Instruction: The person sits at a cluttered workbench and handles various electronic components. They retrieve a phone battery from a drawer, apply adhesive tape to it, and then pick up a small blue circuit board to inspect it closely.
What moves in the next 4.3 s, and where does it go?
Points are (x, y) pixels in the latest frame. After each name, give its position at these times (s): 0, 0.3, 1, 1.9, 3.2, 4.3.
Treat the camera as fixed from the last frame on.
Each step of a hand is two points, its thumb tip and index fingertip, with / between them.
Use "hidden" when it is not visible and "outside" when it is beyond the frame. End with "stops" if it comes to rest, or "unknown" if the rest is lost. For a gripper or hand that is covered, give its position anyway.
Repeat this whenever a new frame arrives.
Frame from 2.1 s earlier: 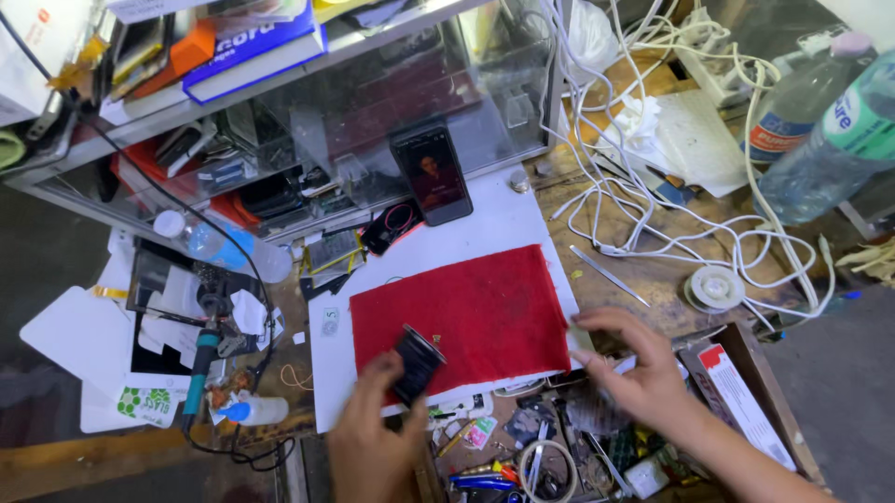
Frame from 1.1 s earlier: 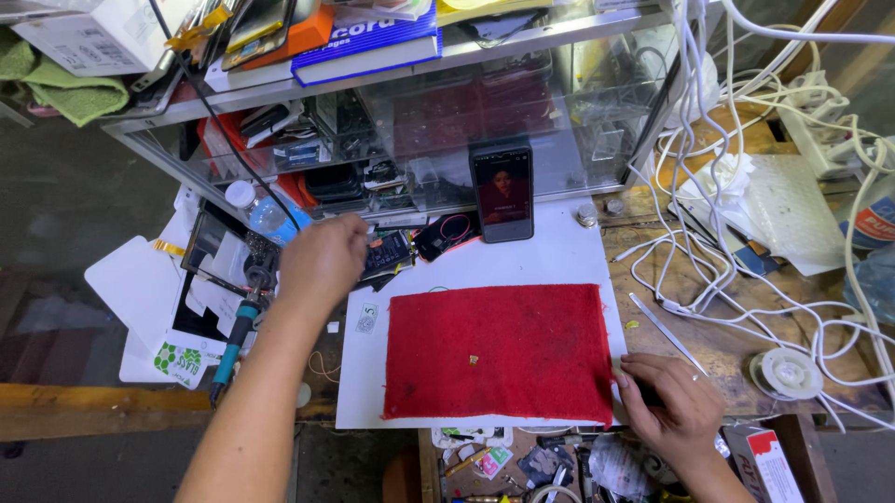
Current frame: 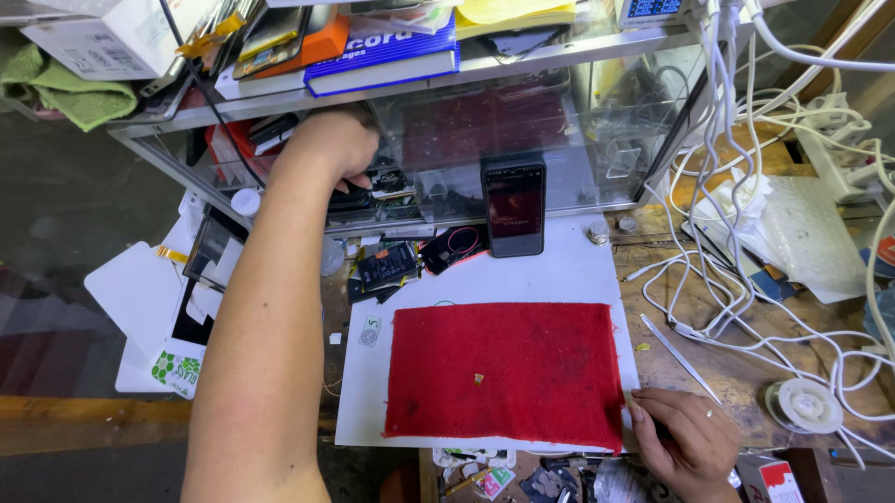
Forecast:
small blue circuit board: hidden hidden (349, 138) (533, 295) (548, 290) (547, 289)
left hand: (360, 135)/(366, 147) (363, 140)/(370, 150) (347, 129)/(326, 126) (520, 280)/(516, 267) (521, 285)/(526, 274) (513, 282)/(522, 275)
right hand: (637, 402)/(638, 400) (637, 402)/(638, 400) (640, 407)/(641, 407) (561, 322)/(550, 254) (571, 305)/(560, 260) (571, 304)/(560, 259)

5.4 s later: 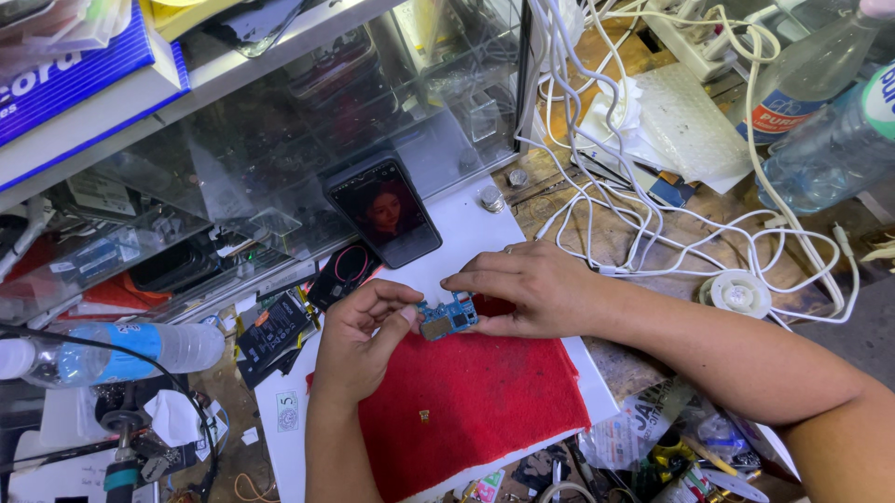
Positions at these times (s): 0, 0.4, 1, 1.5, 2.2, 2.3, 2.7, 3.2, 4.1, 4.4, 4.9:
small blue circuit board: (447, 317) (448, 318) (448, 304) (447, 303) (447, 301) (447, 301) (449, 302) (444, 298) stops
left hand: (408, 312)/(417, 300) (410, 314)/(419, 297) (410, 314)/(424, 307) (421, 320)/(428, 315) (423, 321)/(427, 314) (422, 321)/(427, 316) (424, 322)/(431, 318) (414, 311)/(418, 312) (415, 315)/(418, 315) (415, 316)/(418, 316) (418, 309)/(425, 294)
right hand: (479, 332)/(448, 287) (481, 336)/(447, 283) (470, 315)/(487, 316) (465, 313)/(480, 323) (465, 307)/(480, 323) (463, 304)/(486, 325) (466, 288)/(479, 323) (469, 326)/(446, 262) (465, 326)/(450, 275) stops

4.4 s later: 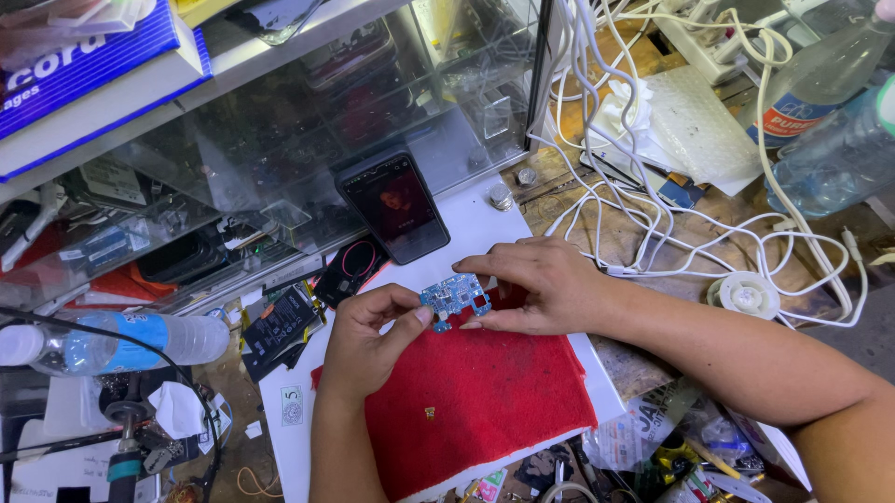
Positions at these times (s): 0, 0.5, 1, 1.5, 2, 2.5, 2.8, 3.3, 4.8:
left hand: (425, 313)/(428, 312) (429, 306)/(436, 290) (456, 304)/(449, 296) (453, 300)/(446, 287) (432, 295)/(421, 286) (413, 295)/(396, 306) (396, 287)/(381, 292) (427, 437)/(383, 453) (168, 350)/(54, 343)
right hand: (478, 326)/(461, 271) (477, 321)/(458, 274) (474, 331)/(454, 287) (476, 329)/(456, 283) (475, 327)/(455, 280) (480, 327)/(454, 280) (481, 325)/(453, 279) (479, 321)/(452, 279) (472, 338)/(449, 287)

